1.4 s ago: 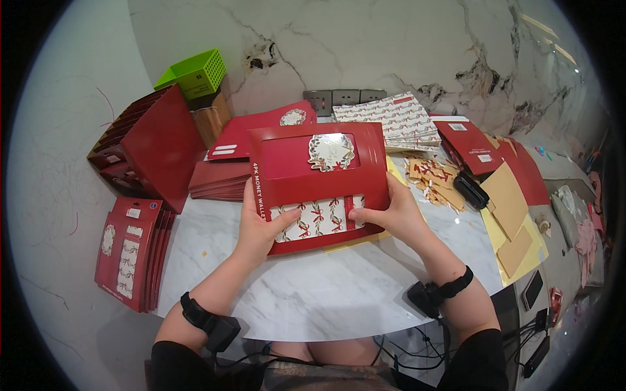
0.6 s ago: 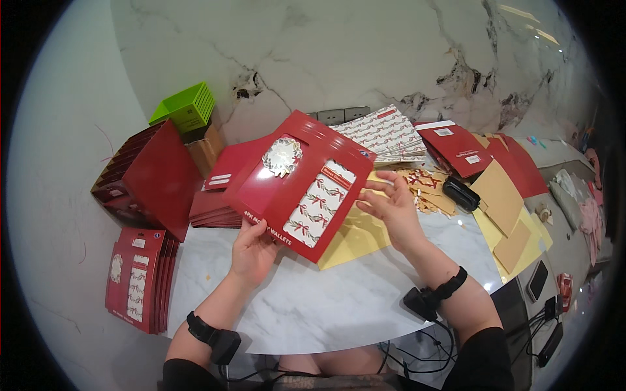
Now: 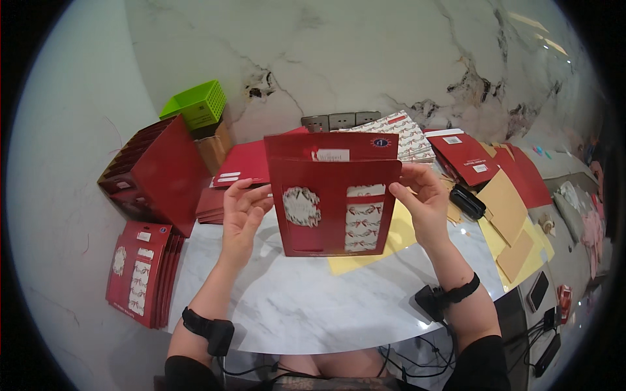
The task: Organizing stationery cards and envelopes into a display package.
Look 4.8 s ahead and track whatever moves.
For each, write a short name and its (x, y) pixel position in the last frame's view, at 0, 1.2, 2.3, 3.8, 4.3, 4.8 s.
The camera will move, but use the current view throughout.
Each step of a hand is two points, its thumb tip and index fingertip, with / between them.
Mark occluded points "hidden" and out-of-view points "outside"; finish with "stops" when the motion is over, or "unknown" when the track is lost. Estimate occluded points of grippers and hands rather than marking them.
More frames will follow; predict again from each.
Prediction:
red money wallet display package: (333, 198) (314, 219) (328, 213) (321, 212) (295, 214) (304, 220)
left hand: (259, 207)/(250, 179) (237, 206)/(241, 208) (322, 220)/(320, 195) (286, 227)/(262, 193) (290, 225)/(271, 201) (291, 222)/(270, 204)
right hand: (395, 186)/(400, 168) (383, 211)/(382, 189) (377, 216)/(378, 200) (384, 207)/(388, 193) (306, 219)/(292, 191) (299, 211)/(295, 201)

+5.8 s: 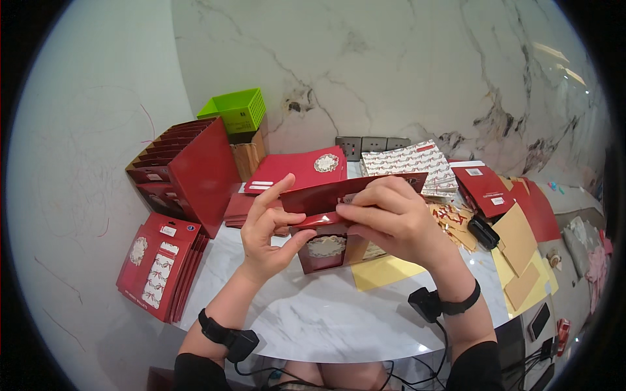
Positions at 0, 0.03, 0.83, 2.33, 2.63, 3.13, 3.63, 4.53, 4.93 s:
red money wallet display package: (345, 230) (345, 230) (343, 221) (336, 227) (331, 238) (331, 241) (326, 240) (326, 241) (340, 234)
left hand: (312, 231)/(299, 221) (312, 231)/(299, 221) (295, 219)/(291, 216) (283, 215)/(278, 223) (289, 222)/(271, 214) (294, 230)/(267, 216) (296, 227)/(299, 220) (308, 238)/(301, 228) (304, 237)/(297, 225)
right hand: (358, 226)/(351, 208) (356, 228)/(350, 210) (372, 208)/(367, 200) (345, 225)/(339, 211) (336, 233)/(329, 221) (337, 240)/(335, 231) (335, 242)/(328, 220) (336, 244)/(331, 224) (354, 240)/(351, 220)

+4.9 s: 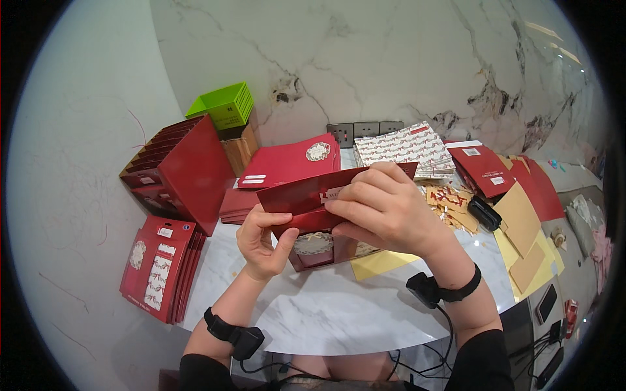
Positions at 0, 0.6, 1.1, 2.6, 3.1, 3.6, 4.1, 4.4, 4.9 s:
red money wallet display package: (331, 223) (302, 220) (324, 225) (328, 227) (302, 222) (296, 225) (310, 219) stops
left hand: (295, 228)/(285, 216) (252, 208)/(248, 196) (326, 235)/(337, 218) (328, 238)/(320, 210) (308, 227)/(305, 209) (297, 225)/(293, 210) (287, 216)/(280, 202) (292, 219)/(279, 203) (282, 227)/(291, 203)
right hand: (346, 228)/(340, 207) (371, 188)/(359, 179) (360, 201)/(348, 168) (352, 207)/(341, 202) (344, 225)/(338, 210) (346, 226)/(339, 215) (368, 210)/(363, 199) (367, 210)/(363, 198) (324, 232)/(318, 206)

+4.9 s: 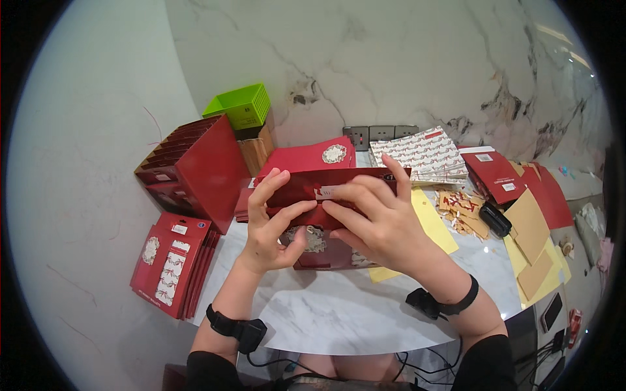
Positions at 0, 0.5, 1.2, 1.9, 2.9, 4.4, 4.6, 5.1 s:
red money wallet display package: (326, 223) (334, 218) (329, 222) (326, 229) (342, 226) (329, 225) (333, 240) (350, 280)
left hand: (300, 227)/(310, 204) (292, 233)/(309, 223) (288, 210)/(302, 215) (285, 215)/(299, 218) (312, 216)/(308, 201) (292, 213)/(266, 197) (301, 217)/(271, 190) (339, 239)/(329, 217)
right hand: (341, 234)/(337, 208) (340, 228)/(335, 201) (335, 226)/(328, 205) (331, 232)/(326, 211) (343, 216)/(341, 210) (389, 213)/(381, 205) (384, 196)/(383, 153) (376, 222)/(374, 212)

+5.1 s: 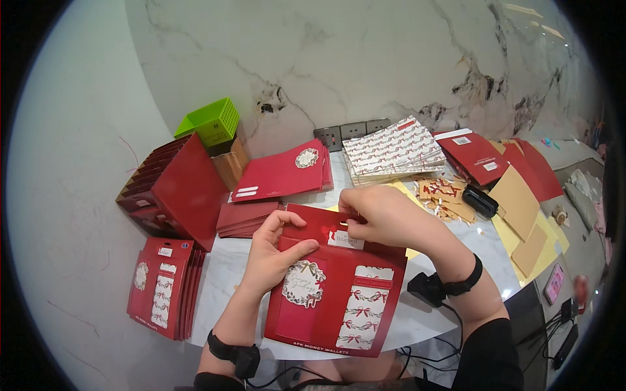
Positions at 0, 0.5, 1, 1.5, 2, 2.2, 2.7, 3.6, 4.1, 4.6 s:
red money wallet display package: (334, 283) (331, 281) (330, 276) (312, 221) (309, 225) (310, 224) (310, 234) (332, 262) (343, 272) (341, 272)
left hand: (316, 244)/(303, 224) (308, 242)/(306, 236) (302, 237)/(300, 227) (284, 232)/(253, 183) (285, 232)/(245, 187) (285, 234)/(256, 199) (276, 234)/(257, 227) (301, 226)/(293, 219) (349, 280)/(331, 242) (353, 287)/(343, 248)
right hand: (352, 223)/(349, 212) (344, 205)/(338, 218) (400, 179)/(398, 177) (347, 222)/(339, 177) (349, 227)/(341, 188) (350, 228)/(341, 186) (348, 224)/(339, 202) (345, 225)/(357, 211) (366, 252)/(363, 236) (368, 262)/(362, 253)

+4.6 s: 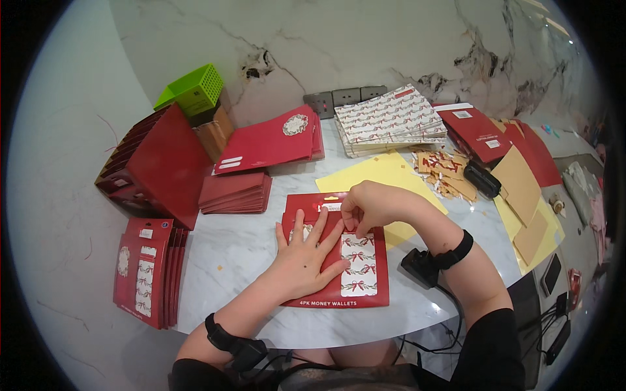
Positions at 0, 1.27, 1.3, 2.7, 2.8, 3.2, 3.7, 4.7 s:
left hand: (346, 266)/(336, 222) (351, 288)/(334, 221) (351, 288)/(334, 221) (335, 267)/(322, 212) stops
right hand: (363, 238)/(357, 228) (348, 227)/(350, 215) (347, 229)/(349, 215) (343, 247)/(347, 218) (356, 237)/(354, 212) (376, 224)/(366, 207) (344, 211)/(343, 209) (359, 219)/(356, 208)

